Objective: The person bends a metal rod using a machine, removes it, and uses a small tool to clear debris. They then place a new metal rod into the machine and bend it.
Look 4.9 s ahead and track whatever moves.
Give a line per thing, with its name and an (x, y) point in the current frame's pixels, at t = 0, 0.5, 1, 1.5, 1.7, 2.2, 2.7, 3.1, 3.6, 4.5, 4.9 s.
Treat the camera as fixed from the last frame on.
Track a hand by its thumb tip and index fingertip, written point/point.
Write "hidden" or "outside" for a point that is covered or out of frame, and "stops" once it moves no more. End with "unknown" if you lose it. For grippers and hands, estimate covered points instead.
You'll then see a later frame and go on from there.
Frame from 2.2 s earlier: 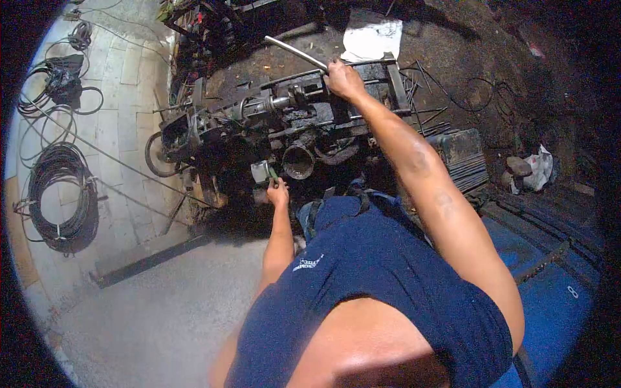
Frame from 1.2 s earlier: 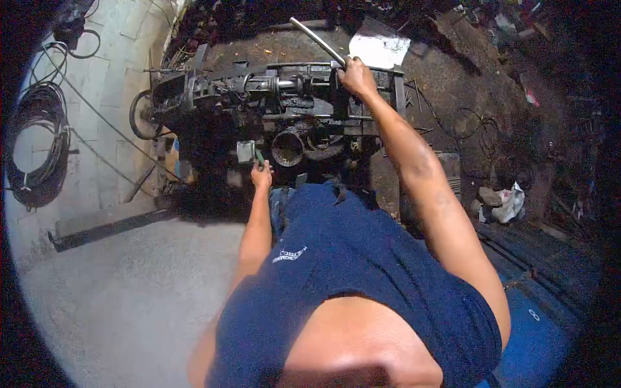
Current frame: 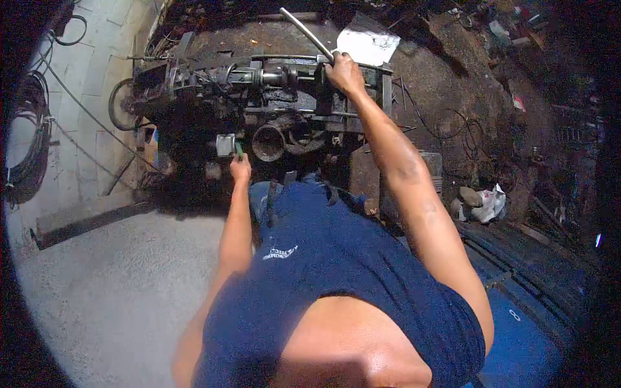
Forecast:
thin screwdriver-like tool: hidden hidden hidden hidden (365, 138) (288, 169) (151, 101) (157, 96) (144, 79) (162, 75) (157, 76)
left hand: (244, 154)/(241, 154) (246, 154)/(243, 155) (248, 158)/(253, 169) (260, 170)/(249, 175) (254, 167)/(242, 171) (167, 146)/(167, 145) (120, 89)/(120, 100) (113, 110)/(118, 111) (116, 86)/(119, 93) (115, 93)/(119, 95) (117, 86)/(121, 93)
right hand: (328, 65)/(337, 58) (325, 67)/(336, 59) (342, 144)/(347, 140) (362, 133)/(368, 132) (364, 148)/(368, 147) (292, 191)/(298, 188) (153, 106)/(157, 115) (159, 102)/(164, 110) (147, 77)/(155, 70) (166, 76)/(174, 69) (162, 68)/(168, 64)

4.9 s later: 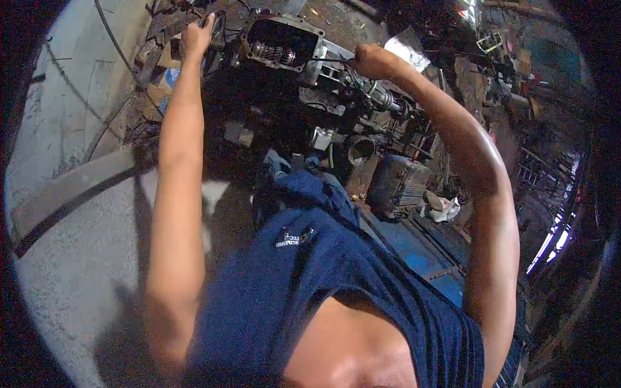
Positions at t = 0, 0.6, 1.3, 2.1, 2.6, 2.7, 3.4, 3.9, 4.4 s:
green switch lever: (331, 155) (331, 155) (331, 155) (347, 155) (357, 160) (354, 160) (350, 159) (345, 155) (343, 155)
thin screwdriver-like tool: (336, 61) (344, 85) (410, 170) hidden hidden hidden hidden hidden hidden
left hand: (214, 15)/(203, 25) (203, 36)/(189, 35) (311, 158)/(305, 151) (344, 143)/(345, 145) (356, 153)/(360, 150) (351, 154)/(356, 151) (347, 152)/(351, 151) (339, 151)/(346, 150) (338, 148)/(343, 149)
right hand: (358, 65)/(363, 63) (351, 94)/(359, 91) (405, 181)/(402, 183) (452, 156)/(457, 149) (449, 129)/(449, 123) (448, 130)/(449, 123) (449, 134)/(452, 127) (447, 134)/(448, 128) (446, 133)/(448, 129)

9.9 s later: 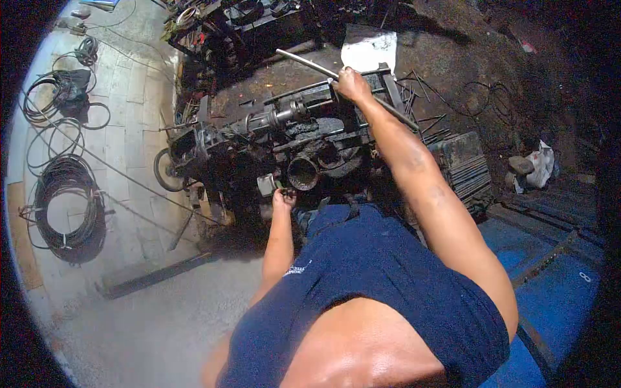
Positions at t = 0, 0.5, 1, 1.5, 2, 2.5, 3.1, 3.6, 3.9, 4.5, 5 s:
long steel handle bar: (347, 82) (347, 82) (347, 83) (347, 83) (349, 83) (350, 82) (350, 82) (351, 82) (354, 82) (348, 75) (346, 66)
left hand: (281, 187)/(284, 188) (281, 187)/(284, 188) (281, 187)/(285, 190) (281, 188)/(286, 191) (282, 188)/(286, 191) (282, 189)/(286, 192) (282, 188)/(285, 191) (282, 187)/(287, 191) (282, 188)/(286, 192) (294, 195)/(292, 196) (242, 188)/(242, 187)
right hand: (335, 83)/(342, 78) (335, 82)/(343, 77) (334, 83)/(342, 77) (336, 83)/(344, 78) (337, 82)/(345, 76) (339, 82)/(346, 77) (338, 82)/(348, 77) (338, 82)/(347, 77) (341, 81)/(351, 77) (345, 81)/(355, 76) (355, 81)/(363, 67)

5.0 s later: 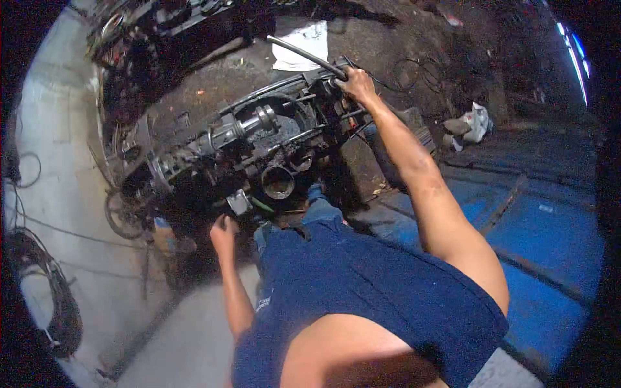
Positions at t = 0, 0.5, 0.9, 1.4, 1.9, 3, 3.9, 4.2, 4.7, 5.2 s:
long steel handle bar: (332, 69) (349, 79) (344, 78) stops
short metal rod: hidden hidden hidden hidden hidden hidden (314, 121) (312, 131) (344, 107) (370, 122)
left hand: (228, 216)/(224, 214) (285, 60)/(287, 41) (279, 48)/(275, 49) (250, 171)/(255, 164) (263, 222)/(265, 225) (285, 242)/(282, 245) (252, 222)/(248, 224) (264, 221)/(257, 224) (350, 118)/(343, 117) (354, 128)/(359, 115)
right hand: (338, 82)/(343, 68) (407, 107)/(398, 105) (407, 99)/(405, 107) (251, 39)/(255, 45) (429, 114)/(433, 116) (341, 87)/(337, 87) (335, 144)/(335, 146) (329, 146)/(331, 149) (349, 130)/(343, 126) (385, 120)/(381, 110)

